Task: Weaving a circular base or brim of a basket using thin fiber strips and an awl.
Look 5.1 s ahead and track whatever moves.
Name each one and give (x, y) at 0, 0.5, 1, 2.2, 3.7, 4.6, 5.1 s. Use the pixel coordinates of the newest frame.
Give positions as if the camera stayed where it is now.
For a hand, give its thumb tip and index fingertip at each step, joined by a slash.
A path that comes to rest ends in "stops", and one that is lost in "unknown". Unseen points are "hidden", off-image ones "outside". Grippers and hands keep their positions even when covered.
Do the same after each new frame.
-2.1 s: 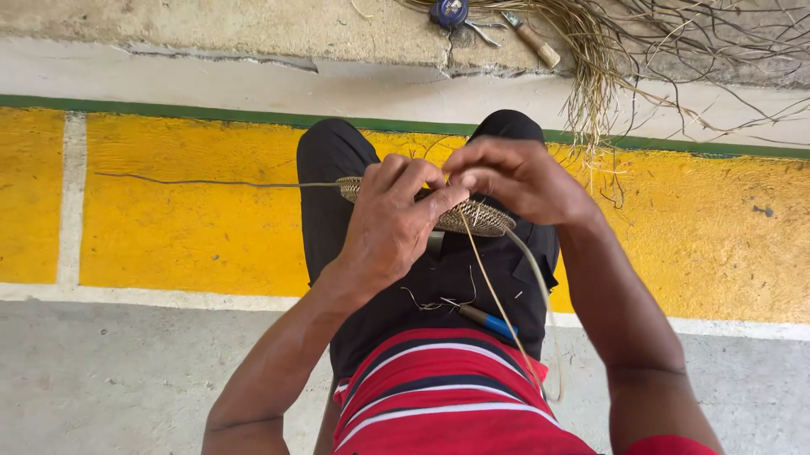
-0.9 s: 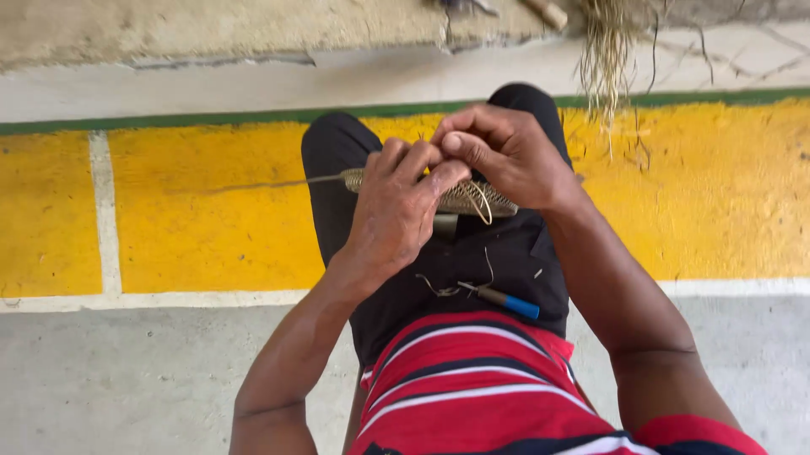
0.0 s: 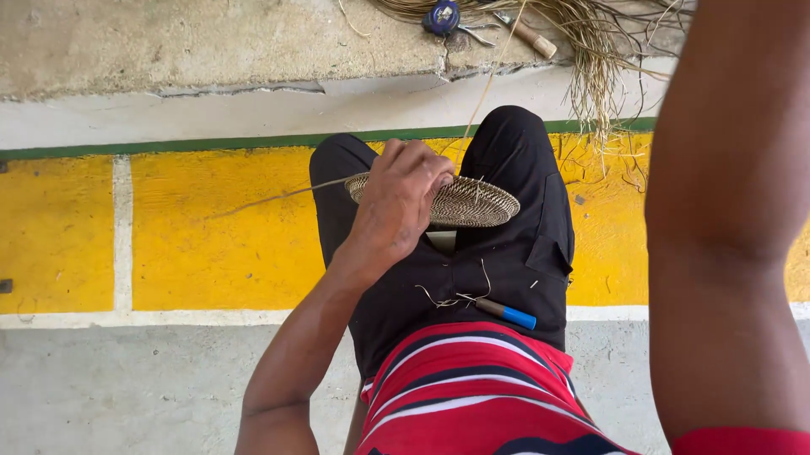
thin pale fiber strip: (459, 115) (502, 62) (465, 95) (494, 92) (507, 144) (491, 89) (455, 141)
left hand: (443, 180)/(447, 168) (436, 177)/(454, 169) (449, 184)/(457, 167) (446, 184)/(462, 165) (451, 181)/(454, 168) (450, 189)/(465, 170) (459, 190)/(472, 178)

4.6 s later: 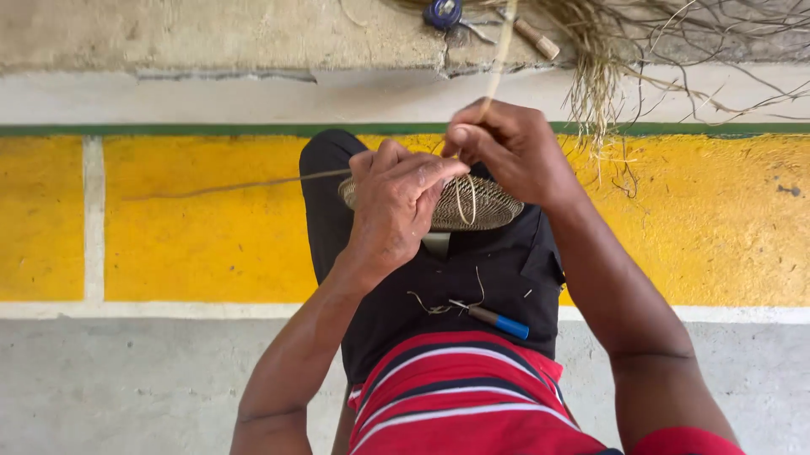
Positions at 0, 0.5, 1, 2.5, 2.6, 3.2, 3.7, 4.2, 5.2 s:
round woven basket base: (435, 201) (443, 204) (430, 197) (428, 198) (430, 197) (426, 212) (433, 214) stops
thin pale fiber strip: (495, 78) (453, 132) (448, 139) (438, 66) (529, 28) (498, 99) (502, 367) (492, 406) (454, 141)
left hand: (448, 182)/(465, 163) (458, 183)/(472, 172) (446, 159)/(449, 145) (436, 160)/(435, 148) (438, 160)/(435, 150) (442, 196)/(438, 184) (446, 211)/(447, 198) (437, 220)/(459, 206) (438, 216)/(457, 206)
right hand: (456, 120)/(449, 131) outside/(434, 1) (689, 14)/(663, 11) (470, 170)/(475, 168) (462, 176)/(465, 170) (475, 197)/(475, 183) (470, 188)/(462, 175) (456, 200)/(443, 193) (484, 27)/(464, 33)

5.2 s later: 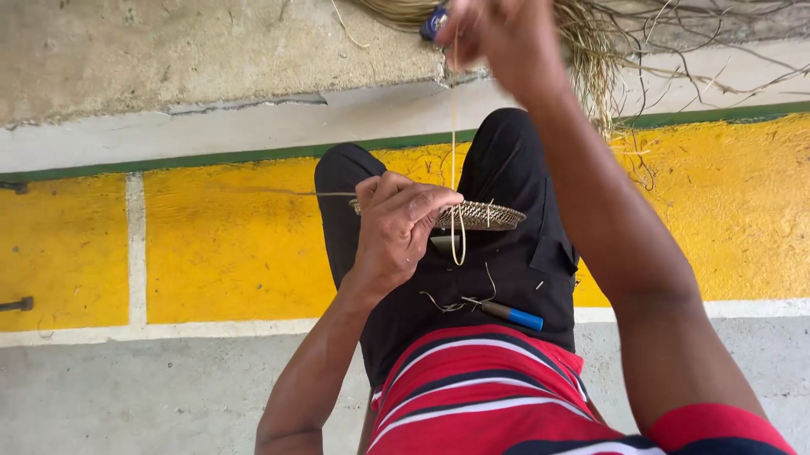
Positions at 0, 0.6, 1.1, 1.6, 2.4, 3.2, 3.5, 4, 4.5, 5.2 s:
round woven basket base: (440, 214) (438, 212) (431, 206) (429, 210) (428, 208) (428, 206) (430, 209) (422, 209) (425, 217) (418, 211)
thin pale fiber strip: (453, 139) (432, 133) (427, 94) (388, 110) (480, 20) (458, 21) (470, 32) (492, 310) (463, 249) (427, 171)
left hand: (443, 210)/(458, 198) (441, 199)/(451, 190) (427, 174)/(431, 168) (417, 171)/(432, 161) (429, 175)/(423, 164) (433, 176)/(428, 166) (430, 179)/(428, 169) (444, 233)/(440, 225) (441, 237)/(437, 231) (435, 222)/(421, 214)
right hand: (468, 29)/(451, 38) outside/(408, 7) (509, 21)/(501, 41) (505, 222)/(487, 222) (464, 182)/(469, 179) (457, 184)/(455, 180) (455, 188)/(455, 182) (461, 220)/(448, 212) unknown

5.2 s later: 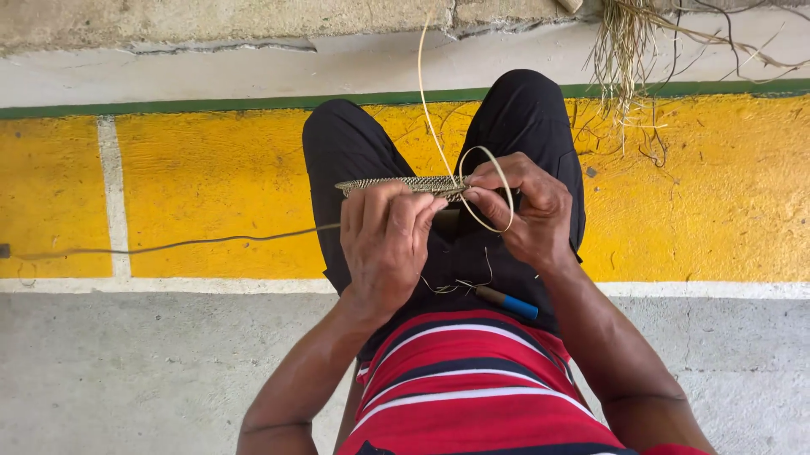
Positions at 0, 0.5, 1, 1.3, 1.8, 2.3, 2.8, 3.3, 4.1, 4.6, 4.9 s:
round woven basket base: (424, 188) (435, 184) (439, 187) (439, 186) (438, 183) (435, 173) (427, 177) (434, 186) (429, 184) (430, 189) (435, 192)
thin pale fiber strip: (437, 142) (478, 133) (463, 132) (461, 117) (525, 145) (487, 106) (447, 66) (457, 77) (581, 11) (551, 272) (521, 282)
left hand: (443, 202)/(428, 194) (451, 180)/(446, 167) (451, 187)/(470, 166) (450, 195)/(474, 174) (446, 183)/(473, 164) (449, 157)/(451, 135) (458, 179)/(447, 147) (440, 168)/(446, 160) (431, 166)/(448, 139) (428, 181)/(459, 147) (423, 187)/(458, 153)
right hand: (467, 195)/(477, 185) (473, 125)/(467, 123) (469, 130)/(460, 131) outside/(454, 11) (456, 52)/(457, 69) unknown

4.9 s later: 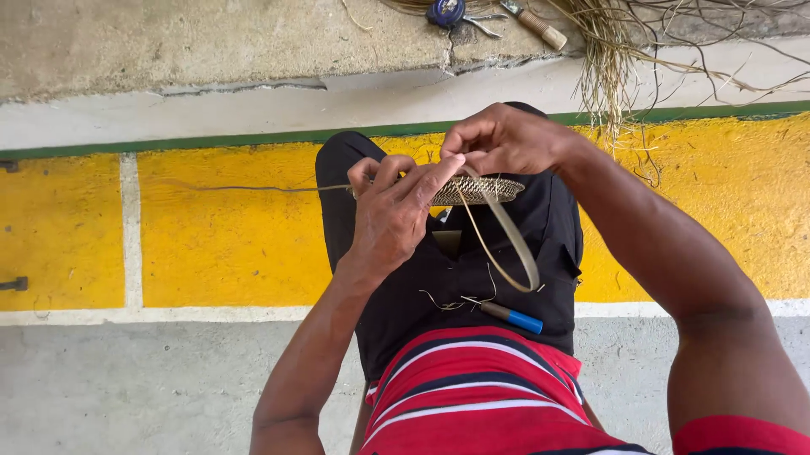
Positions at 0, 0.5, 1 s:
thin pale fiber strip: (526, 281) (499, 245) (471, 181)
left hand: (429, 189)/(457, 152) (442, 179)/(464, 151) (443, 173)/(462, 150)
right hand: (462, 166)/(447, 164) (453, 122)/(445, 124) (451, 112)/(440, 107)

